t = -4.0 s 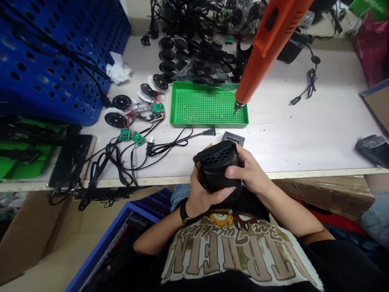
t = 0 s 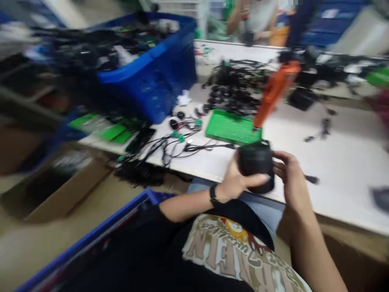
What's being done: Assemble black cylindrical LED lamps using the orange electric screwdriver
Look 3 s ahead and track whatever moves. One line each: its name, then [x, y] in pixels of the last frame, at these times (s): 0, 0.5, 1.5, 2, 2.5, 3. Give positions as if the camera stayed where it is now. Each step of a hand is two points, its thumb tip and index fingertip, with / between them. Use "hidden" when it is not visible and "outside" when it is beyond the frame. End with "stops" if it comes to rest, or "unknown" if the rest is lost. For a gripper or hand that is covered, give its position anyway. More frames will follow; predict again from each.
black cylindrical LED lamp with cord: [255, 166] [266, 176] [280, 170] [283, 171] [279, 163] [272, 158]
left hand: [269, 176]/[257, 150] [276, 209]/[265, 162] [285, 181]/[271, 154] [278, 171]/[276, 159] [274, 171]/[264, 161] [267, 159]/[264, 162]

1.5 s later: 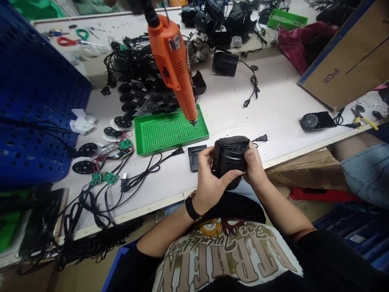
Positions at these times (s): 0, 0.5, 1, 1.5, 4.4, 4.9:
black cylindrical LED lamp with cord: [232, 161] [235, 156] [228, 151] [220, 151] [219, 179] [221, 166]
left hand: [239, 171]/[217, 147] [231, 161]/[225, 147] [228, 163]/[217, 153] [214, 157]/[216, 156] unknown
right hand: [250, 146]/[230, 144] [259, 138]/[239, 141] [242, 141]/[233, 132] [241, 136]/[223, 132] [244, 149]/[224, 160] [242, 148]/[225, 153]

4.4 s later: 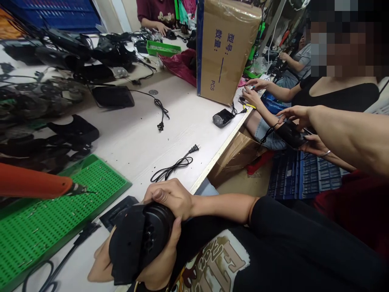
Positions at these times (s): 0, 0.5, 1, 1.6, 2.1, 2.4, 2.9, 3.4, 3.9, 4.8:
black cylindrical LED lamp with cord: [141, 242] [147, 218] [145, 222] [153, 221] [136, 223] [139, 229] [140, 229] [133, 228] [136, 245] [106, 291]
right hand: [147, 192]/[149, 206] [153, 188]/[149, 197] [165, 172]/[144, 192] [156, 173]/[153, 192] [136, 209]/[134, 195] [141, 233]/[145, 203] [145, 231]/[142, 201] [137, 225]/[125, 200] [136, 224]/[124, 234] [145, 268]/[118, 239]

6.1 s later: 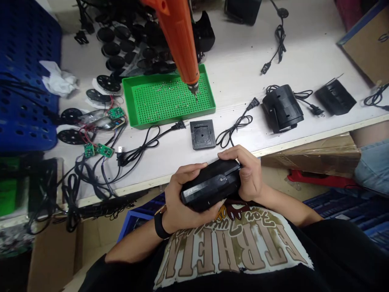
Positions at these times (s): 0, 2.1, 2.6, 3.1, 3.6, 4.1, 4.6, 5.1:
black cylindrical LED lamp with cord: [210, 185] [188, 145] [186, 142] [192, 128] [189, 132] [193, 121] hidden outside
left hand: [220, 200]/[202, 173] [199, 165]/[189, 138] [212, 160]/[194, 137] [175, 118]/[195, 116] [163, 114]/[183, 111] [191, 131]/[182, 109] [221, 153]/[218, 136] [226, 156]/[223, 148]
right hand: [244, 173]/[220, 162] [208, 171]/[201, 144] [212, 154]/[199, 145] [201, 166]/[210, 122] [206, 149]/[208, 118] [194, 155]/[213, 102] unknown

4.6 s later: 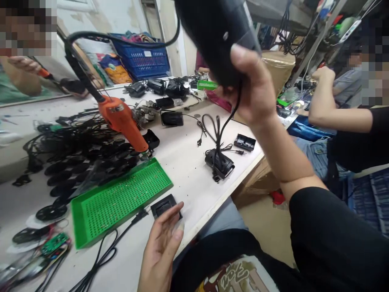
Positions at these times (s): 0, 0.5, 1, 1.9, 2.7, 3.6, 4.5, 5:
black cylindrical LED lamp with cord: [219, 36] [257, 81] [238, 128] [236, 132] stops
black cylindrical LED lamp with cord: [219, 163] [219, 163] [219, 163] [211, 167] [168, 240] [127, 240] [124, 243] [122, 245]
black half-shell lamp housing: [244, 143] [244, 143] [244, 143] [244, 143] [244, 143] [246, 145] [243, 147] [234, 151]
left hand: [180, 221]/[177, 208] [188, 221]/[188, 214] [191, 217]/[191, 213] [186, 222]/[189, 215] [134, 226]/[169, 212] [98, 245]/[148, 209] [140, 228]/[150, 209] [137, 229]/[145, 212]
right hand: [235, 37]/[214, 47] [258, 90]/[263, 77] [241, 133]/[244, 125] [209, 177]/[213, 156] [191, 229]/[159, 221] [237, 153]/[249, 142] [245, 158]/[245, 155] [237, 158]/[238, 158]

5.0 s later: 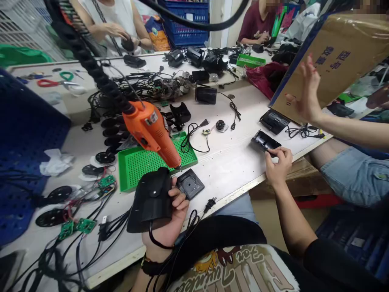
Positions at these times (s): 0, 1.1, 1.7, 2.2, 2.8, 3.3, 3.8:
black cylindrical LED lamp with cord: [151, 200] [147, 203] [146, 212] [150, 205] [154, 199] stops
black half-shell lamp housing: [266, 144] [232, 149] [230, 154] stops
left hand: [163, 191]/[170, 178] [161, 197]/[171, 181] [134, 199]/[165, 186] [134, 203]/[155, 188] [145, 196]/[154, 185] [150, 196]/[150, 186] [149, 196]/[152, 186]
right hand: [268, 153]/[268, 152] [237, 162]/[236, 162] [230, 162]/[232, 159] stops

